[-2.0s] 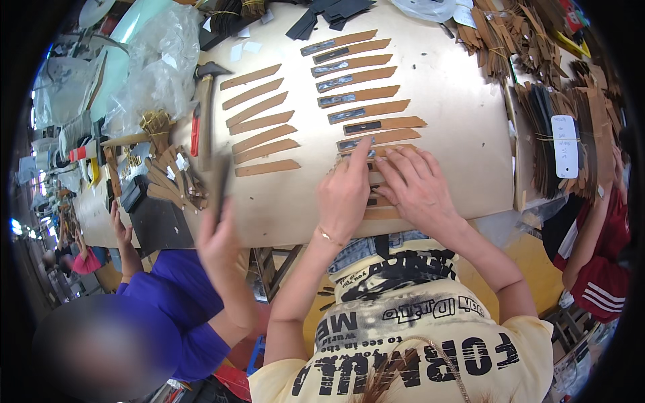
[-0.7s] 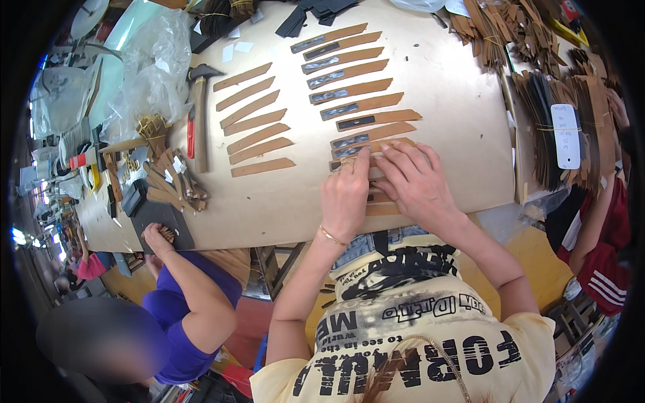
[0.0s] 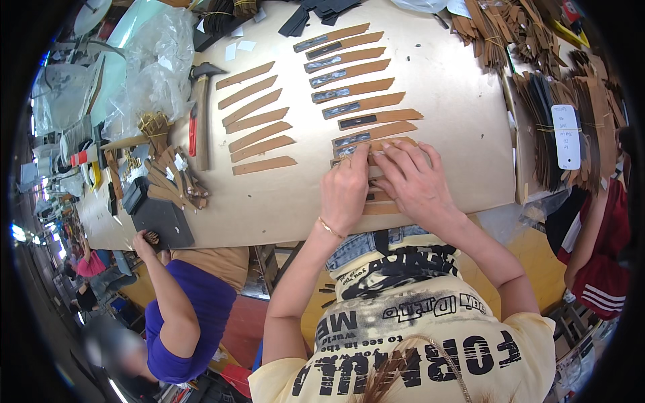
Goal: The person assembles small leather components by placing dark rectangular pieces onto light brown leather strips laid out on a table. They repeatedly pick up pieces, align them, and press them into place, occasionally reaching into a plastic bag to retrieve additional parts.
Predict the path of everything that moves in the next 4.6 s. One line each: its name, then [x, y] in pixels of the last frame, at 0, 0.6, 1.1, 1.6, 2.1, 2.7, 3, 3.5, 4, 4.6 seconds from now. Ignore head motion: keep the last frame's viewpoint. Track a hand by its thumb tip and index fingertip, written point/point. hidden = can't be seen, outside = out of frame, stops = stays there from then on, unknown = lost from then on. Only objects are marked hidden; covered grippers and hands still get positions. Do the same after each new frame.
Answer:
large clear plastic bag of dark pieces: hidden hidden hidden hidden hidden hidden hidden [71, 297] [71, 297] [137, 101]
left hand: [362, 161]/[365, 146] [359, 156]/[364, 146] [361, 153]/[363, 145] [361, 161]/[366, 146] [361, 167]/[366, 144] [363, 163]/[366, 146] [364, 157]/[366, 144] [358, 142]/[359, 140] [324, 142]/[333, 135] [252, 158]/[263, 156]
right hand: [383, 181]/[381, 154] [379, 185]/[377, 153] [377, 182]/[379, 152] [379, 184]/[383, 155] [380, 184]/[382, 155] [379, 185]/[381, 154] [377, 181]/[379, 151] [390, 172]/[388, 145] [386, 173]/[386, 147] [196, 166]/[148, 7]

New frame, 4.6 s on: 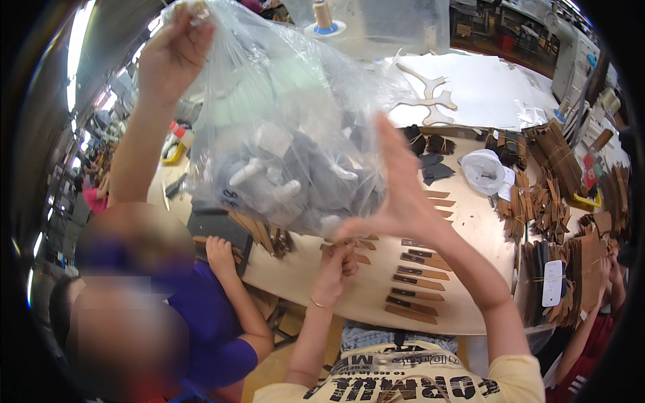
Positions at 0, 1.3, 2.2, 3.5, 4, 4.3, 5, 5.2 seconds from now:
large clear plastic bag of dark pieces: [292, 151] [448, 82] [453, 104] hidden hidden hidden hidden hidden
left hand: [349, 245]/[355, 247] [343, 225]/[339, 241] [373, 219]/[378, 221] [409, 281]/[414, 270] [410, 279]/[415, 268] [413, 273]/[415, 265] [370, 236]/[365, 249] [408, 249]/[405, 251]
right hand: [347, 227]/[382, 129] [461, 55]/[464, 59] [468, 191]/[467, 180] [432, 284]/[426, 267] [431, 284]/[426, 266] [432, 280]/[425, 269] [433, 281]/[426, 268] [435, 270]/[431, 255]

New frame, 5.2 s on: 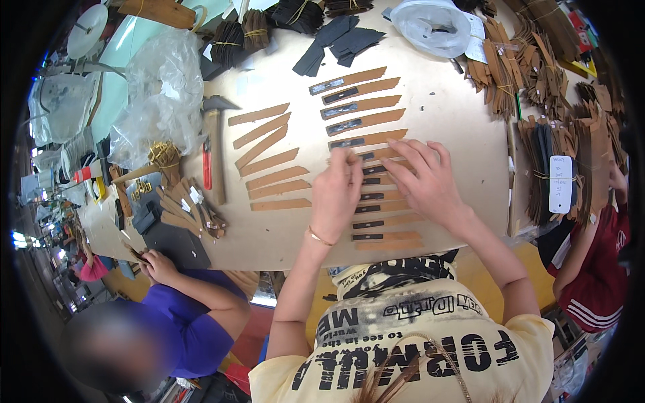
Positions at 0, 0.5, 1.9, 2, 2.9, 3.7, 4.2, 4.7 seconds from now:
left hand: [354, 163]/[351, 168] [366, 170]/[369, 156] [359, 152]/[358, 141] [357, 156]/[359, 138] [355, 156]/[359, 142] [359, 152]/[359, 140] [317, 147]/[318, 143] [283, 136]/[288, 155]
right hand: [401, 178]/[389, 163] [399, 176]/[389, 158] [377, 166]/[376, 142] [377, 167]/[376, 142] [376, 171]/[375, 142] [376, 170]/[373, 142] [377, 170]/[374, 142] [377, 165]/[375, 139]

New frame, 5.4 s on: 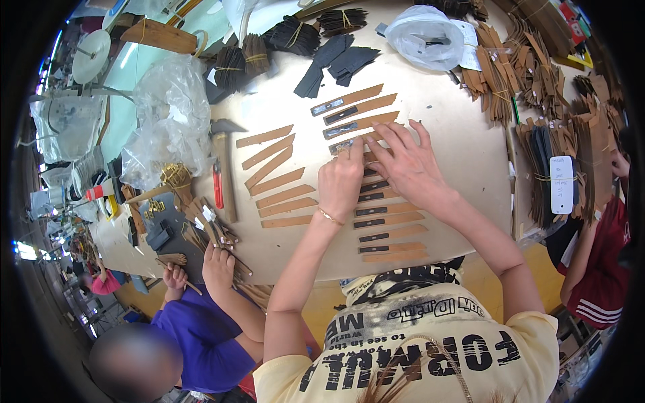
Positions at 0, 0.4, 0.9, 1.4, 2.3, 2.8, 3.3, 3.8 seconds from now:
left hand: [356, 154]/[357, 141] [331, 148]/[331, 145] [319, 133]/[318, 149] [350, 140]/[352, 125] [350, 139]/[350, 127] [348, 136]/[350, 124] [336, 126]/[335, 125] [348, 137]/[347, 126]
right hand: [375, 166]/[374, 139] [375, 166]/[373, 140] [373, 159]/[369, 135] [371, 151]/[368, 124] stops

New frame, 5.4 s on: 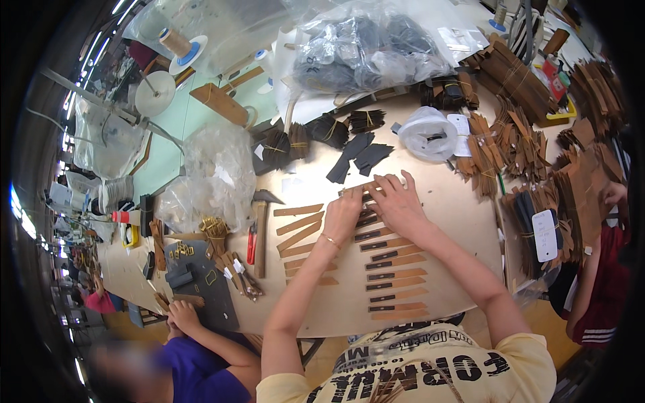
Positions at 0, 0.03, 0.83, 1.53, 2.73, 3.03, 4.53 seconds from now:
left hand: [355, 199]/[358, 191] [355, 199]/[358, 190] [352, 188]/[343, 176] [342, 190]/[341, 197] [502, 298]/[500, 288] [506, 312]/[518, 299] unknown
right hand: [372, 206]/[372, 187] [372, 206]/[372, 187] [369, 206]/[368, 186] [363, 192]/[364, 174] [532, 306]/[532, 303] [583, 298]/[587, 288] outside

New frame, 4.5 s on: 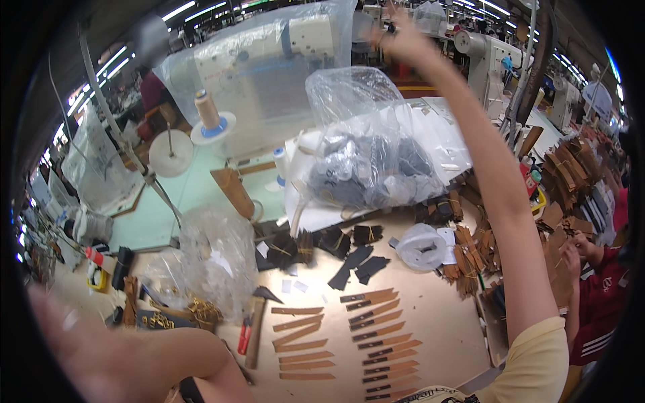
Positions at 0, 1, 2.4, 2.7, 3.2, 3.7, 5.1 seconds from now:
large clear plastic bag of dark pieces: [371, 161] [367, 169] [371, 176] [375, 180] [377, 179] [382, 172] [378, 168]
right hand: [358, 38]/[368, 15] [388, 184]/[402, 178] [387, 196]/[391, 163] [408, 219]/[405, 189] [405, 223]/[405, 187] [394, 203]/[394, 191] [409, 184]/[393, 188]

